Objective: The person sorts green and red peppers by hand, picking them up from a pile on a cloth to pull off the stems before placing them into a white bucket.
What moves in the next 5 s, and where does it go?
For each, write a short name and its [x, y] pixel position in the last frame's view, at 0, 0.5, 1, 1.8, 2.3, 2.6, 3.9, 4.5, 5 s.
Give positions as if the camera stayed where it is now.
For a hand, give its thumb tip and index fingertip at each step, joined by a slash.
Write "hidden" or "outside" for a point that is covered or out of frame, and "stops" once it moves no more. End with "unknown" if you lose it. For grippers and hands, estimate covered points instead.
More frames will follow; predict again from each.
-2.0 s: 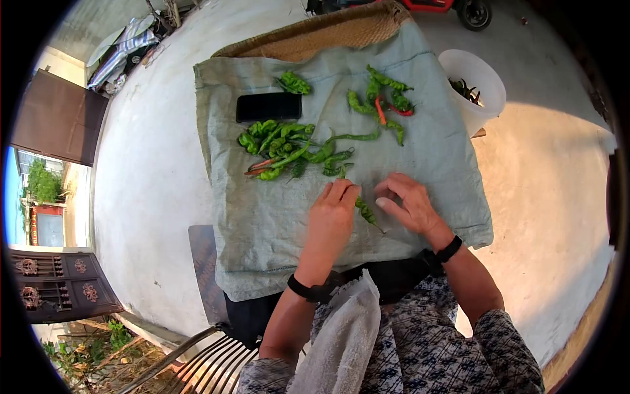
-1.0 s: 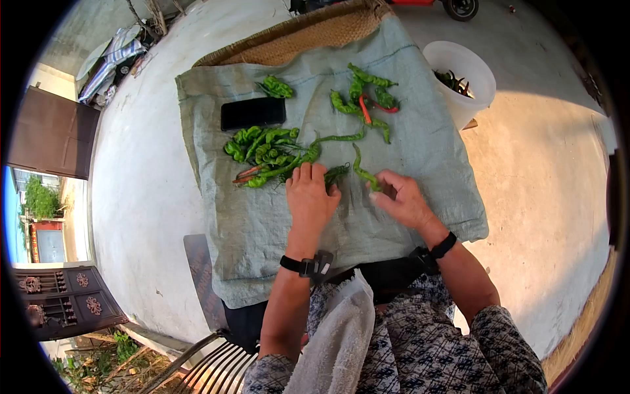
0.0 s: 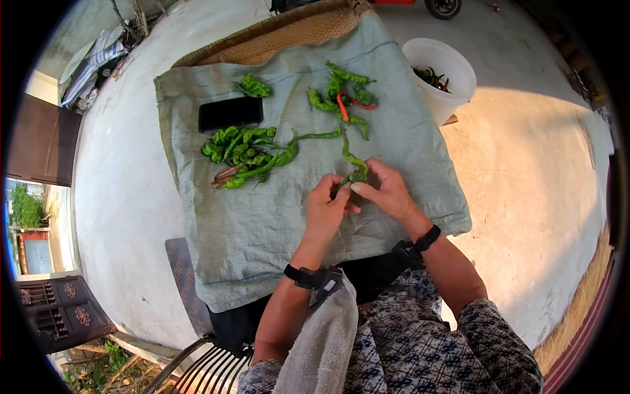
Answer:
long wavy light green pepper: [352, 159] [355, 154] [351, 156] [347, 172] [374, 144] [443, 63] hidden hidden hidden
short dark green pepper: [353, 178] [359, 184] [356, 187] [356, 187] [374, 174] [434, 89] hidden hidden hidden
small thin dark green pepper: [336, 189] [337, 176] [335, 178] [348, 189] [370, 181] [432, 95] hidden hidden hidden
plump green pepper: [287, 155] [287, 155] [287, 155] [287, 155] [287, 155] [287, 155] [287, 155] [287, 155] [313, 165]
slender smooth green pepper: [258, 170] [258, 170] [258, 170] [258, 170] [258, 170] [258, 170] [258, 170] [272, 169] [290, 165]
thin orange-red pepper: [226, 172] [226, 172] [226, 172] [226, 172] [226, 172] [226, 172] hidden hidden [304, 223]
long crinkled light green pepper: [234, 182] [234, 182] [234, 182] [234, 182] [234, 182] [234, 182] hidden hidden [312, 211]
left hand: [347, 184]/[349, 185] [336, 182]/[346, 179] [339, 188]/[338, 177] [347, 194]/[342, 178] [333, 183]/[343, 181] [333, 182]/[345, 184] [246, 188]/[236, 164] [265, 185]/[266, 162] [307, 181]/[302, 172]
right hand: [355, 186]/[360, 179] [364, 181]/[357, 167] [359, 185]/[355, 169] [353, 197]/[356, 180] [373, 165]/[375, 158] [436, 80]/[441, 76] [354, 184]/[348, 172] stops

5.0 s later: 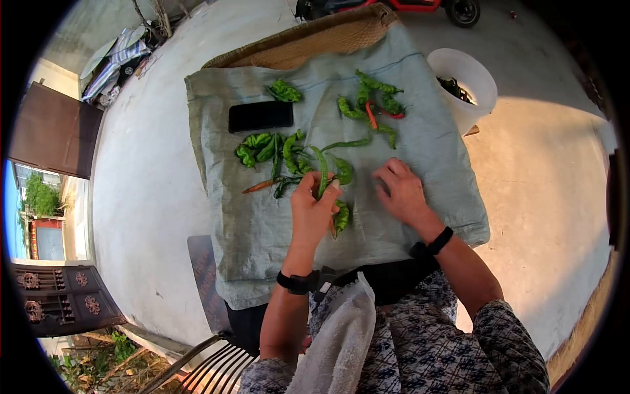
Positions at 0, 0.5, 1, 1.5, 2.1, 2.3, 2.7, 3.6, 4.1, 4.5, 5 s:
plump green pepper: [343, 170] [374, 189] [390, 168] [390, 172] [392, 169] [392, 171] [404, 165] [384, 185] [391, 173] [401, 160] [470, 54]
slender smooth green pepper: [323, 169] [354, 180] [281, 172] [324, 179] [379, 187] [379, 195] [391, 183] [372, 182] [385, 173] [396, 167] [468, 65]
thin orange-red pepper: [333, 226] [323, 224] [312, 222] [336, 224] [353, 211] [357, 208] [368, 199] [377, 177] [389, 183] [399, 188] [460, 70]
long crinkled light green pepper: [342, 215] [328, 220] stops
left hand: [337, 185]/[332, 176] [368, 192]/[367, 185] [289, 182]/[303, 177] [332, 197]/[337, 182] [382, 194]/[376, 176] [383, 196]/[381, 174] [357, 187]/[358, 165] [366, 178]/[365, 168] [381, 213]/[377, 189] [382, 218]/[383, 199] [381, 217]/[383, 200]
right hand: [381, 188]/[378, 177] [376, 199]/[371, 178] [382, 181]/[383, 172] [382, 182]/[382, 176] [382, 180]/[388, 181] [383, 180]/[388, 177] [394, 173]/[391, 168] [376, 195]/[384, 181] [382, 182]/[388, 176] [388, 168]/[394, 166] [463, 61]/[471, 62]

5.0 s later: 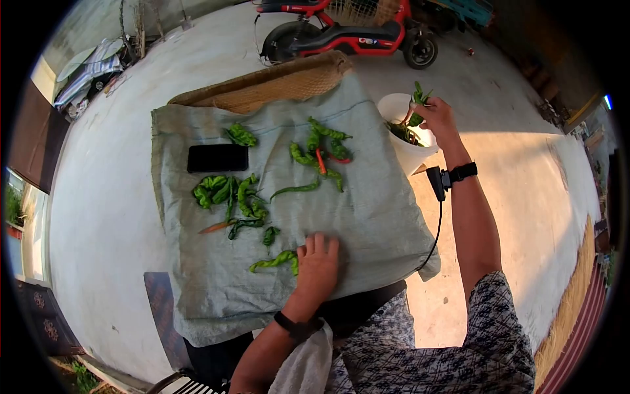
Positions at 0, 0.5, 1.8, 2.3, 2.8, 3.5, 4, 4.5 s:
long crinkled light green pepper: [281, 259] [281, 259] [314, 242] [321, 216] [323, 215] [336, 208] [428, 105] hidden
stubby dark green pepper: [270, 235] [270, 235] hidden [270, 238] [310, 225] [322, 223] [422, 124] hidden
left hand: [331, 257]/[331, 241] [331, 257]/[331, 240] [303, 245]/[306, 233] [270, 246]/[263, 235] [308, 235]/[305, 228] [308, 231]/[312, 231] [309, 233]/[314, 233] [311, 238]/[314, 233]
right hand: [412, 107]/[420, 107] [343, 192]/[343, 179] [315, 245]/[315, 233] [321, 223]/[322, 216] [324, 222]/[321, 212] [326, 218]/[330, 211] [419, 115]/[425, 113] [348, 191]/[347, 180]

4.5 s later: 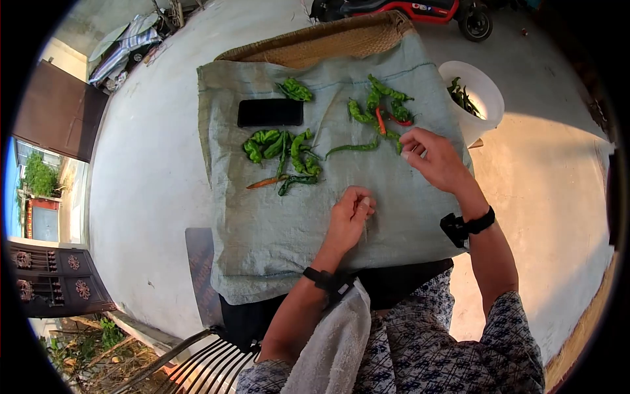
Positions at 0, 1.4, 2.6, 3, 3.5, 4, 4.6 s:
curled bright green pepper: [297, 151] [354, 171] [347, 170] [352, 166] [382, 175] [397, 172] [391, 176]
small wrinkled green pepper: [312, 165] [360, 209] [376, 203] [379, 198] [376, 195] [386, 199] [388, 203]
curved dark green pepper: [296, 180] [316, 199] [313, 194] [313, 194] [313, 194] [320, 197] [362, 198]
left hand: [366, 200]/[369, 195] [351, 215]/[363, 196] [351, 202]/[354, 184] [351, 203]/[353, 185] [366, 217]/[377, 196] [335, 201]/[338, 182] [347, 201]/[350, 190]
right hand: [409, 153]/[409, 141] [380, 189]/[378, 182] [371, 208]/[378, 197] [371, 204]/[375, 190] [383, 183]/[378, 174] [381, 182]/[383, 180] [374, 197]/[379, 185]

